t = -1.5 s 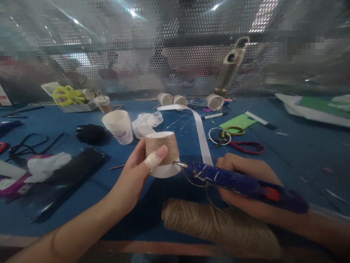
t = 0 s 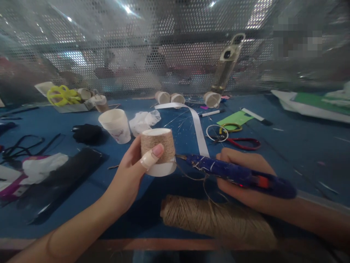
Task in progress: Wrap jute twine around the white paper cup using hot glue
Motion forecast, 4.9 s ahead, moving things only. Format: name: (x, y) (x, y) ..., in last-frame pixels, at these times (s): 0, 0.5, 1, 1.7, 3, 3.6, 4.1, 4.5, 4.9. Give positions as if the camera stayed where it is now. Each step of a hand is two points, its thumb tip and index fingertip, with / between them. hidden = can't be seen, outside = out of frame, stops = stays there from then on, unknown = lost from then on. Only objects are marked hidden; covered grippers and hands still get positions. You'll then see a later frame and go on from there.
twine-wrapped white paper cup: (159, 152) (159, 152) (158, 152) (160, 147) (172, 156) stops
blue hot glue gun: (241, 175) (243, 178) (238, 171) (213, 145) (222, 140) (225, 142) (223, 143) stops
left hand: (161, 142)/(164, 133) (158, 141)/(164, 135) (152, 136)/(161, 133) (163, 142)/(154, 128) (173, 147)/(169, 138) (175, 148)/(172, 140) (177, 149)/(175, 141) (182, 157)/(174, 140) (183, 161)/(175, 138)
right hand: (216, 175)/(234, 181) (218, 176)/(236, 181) (215, 171)/(230, 176) (179, 163)/(185, 158) (191, 147)/(195, 156) (192, 151)/(200, 156) (191, 150)/(197, 155) (190, 151)/(196, 153) (193, 154)/(200, 150)

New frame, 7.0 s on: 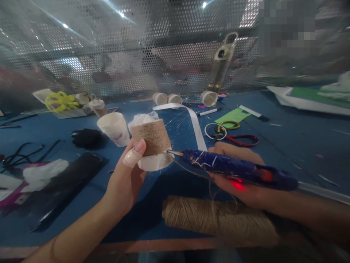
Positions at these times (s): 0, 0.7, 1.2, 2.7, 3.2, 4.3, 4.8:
blue hot glue gun: (238, 169) (239, 173) (238, 172) (235, 172) (236, 177) (237, 172) (236, 175)
left hand: (146, 137)/(141, 119) (148, 139)/(144, 123) (148, 138)/(142, 123) (147, 137)/(144, 122) (143, 132)/(155, 132) (140, 133)/(140, 127) (146, 135)/(153, 134)
right hand: (207, 170)/(223, 175) (210, 175)/(223, 178) (209, 174)/(222, 178) (209, 174)/(224, 177) (211, 177)/(227, 182) (210, 172)/(225, 177) (207, 175)/(222, 178)

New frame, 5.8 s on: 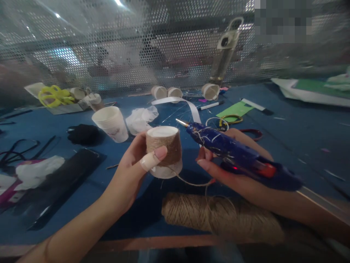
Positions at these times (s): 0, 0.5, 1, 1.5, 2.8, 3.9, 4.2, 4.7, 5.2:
twine-wrapped white paper cup: (164, 152) (165, 153) (167, 154) (164, 149) (166, 156) (174, 159) (176, 159) stops
blue hot glue gun: (241, 155) (232, 153) (232, 148) (242, 145) (250, 145) (243, 140) stops
left hand: (165, 143)/(164, 133) (166, 145)/(165, 134) (170, 146)/(167, 137) (165, 140)/(161, 131) (167, 140)/(167, 139) (169, 146)/(173, 141) (172, 147)/(174, 141) (176, 147)/(174, 140) (177, 148)/(174, 138)
right hand: (198, 159)/(210, 155) (193, 177)/(196, 147) (193, 166)/(198, 156) (199, 167)/(199, 157) (197, 160)/(206, 156) (196, 159)/(206, 160) (196, 157)/(206, 162) stops

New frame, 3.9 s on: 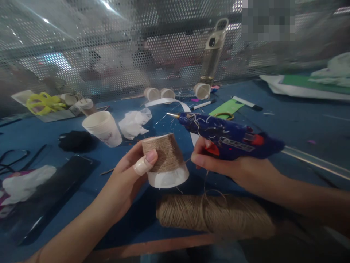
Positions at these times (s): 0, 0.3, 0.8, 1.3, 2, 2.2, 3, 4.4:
twine-wrapped white paper cup: (165, 161) (167, 161) (169, 162) (169, 162) (168, 162) (169, 162) (168, 162) (169, 168)
blue hot glue gun: (230, 138) (228, 138) (228, 138) (229, 139) (225, 141) (226, 140) (223, 141) (218, 140)
left hand: (158, 148)/(164, 143) (161, 150)/(165, 142) (164, 150)/(165, 141) (165, 151)/(164, 140) (164, 152)/(166, 140) (162, 154)/(165, 139) stops
right hand: (187, 159)/(197, 159) (186, 158)/(197, 162) (188, 158)/(199, 162) (188, 158)/(197, 163) (189, 164)/(196, 164) (189, 166)/(196, 162) (187, 157)/(196, 158) (185, 157)/(189, 153)

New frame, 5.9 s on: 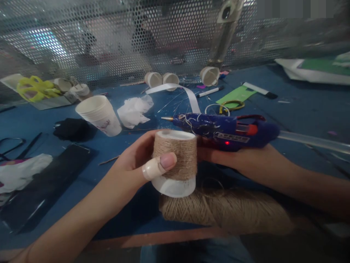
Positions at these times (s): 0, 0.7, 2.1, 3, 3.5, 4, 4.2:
twine-wrapped white paper cup: (175, 163) (174, 164) (160, 146) (142, 135) (141, 139) (139, 137) (139, 137)
blue hot glue gun: (227, 132) (222, 134) (241, 129) (250, 164) (254, 175) (255, 173) (253, 175)
left hand: (172, 151)/(178, 139) (177, 153)/(180, 141) (152, 129)/(160, 126) (127, 108)/(143, 110) (119, 115)/(140, 116) (130, 118)/(139, 112) (132, 123)/(138, 109)
right hand: (191, 152)/(196, 151) (189, 156)/(187, 148) (194, 139)/(212, 160) (207, 166)/(226, 168) (211, 175)/(236, 174) (214, 168)/(235, 174) (215, 169)/(235, 180)

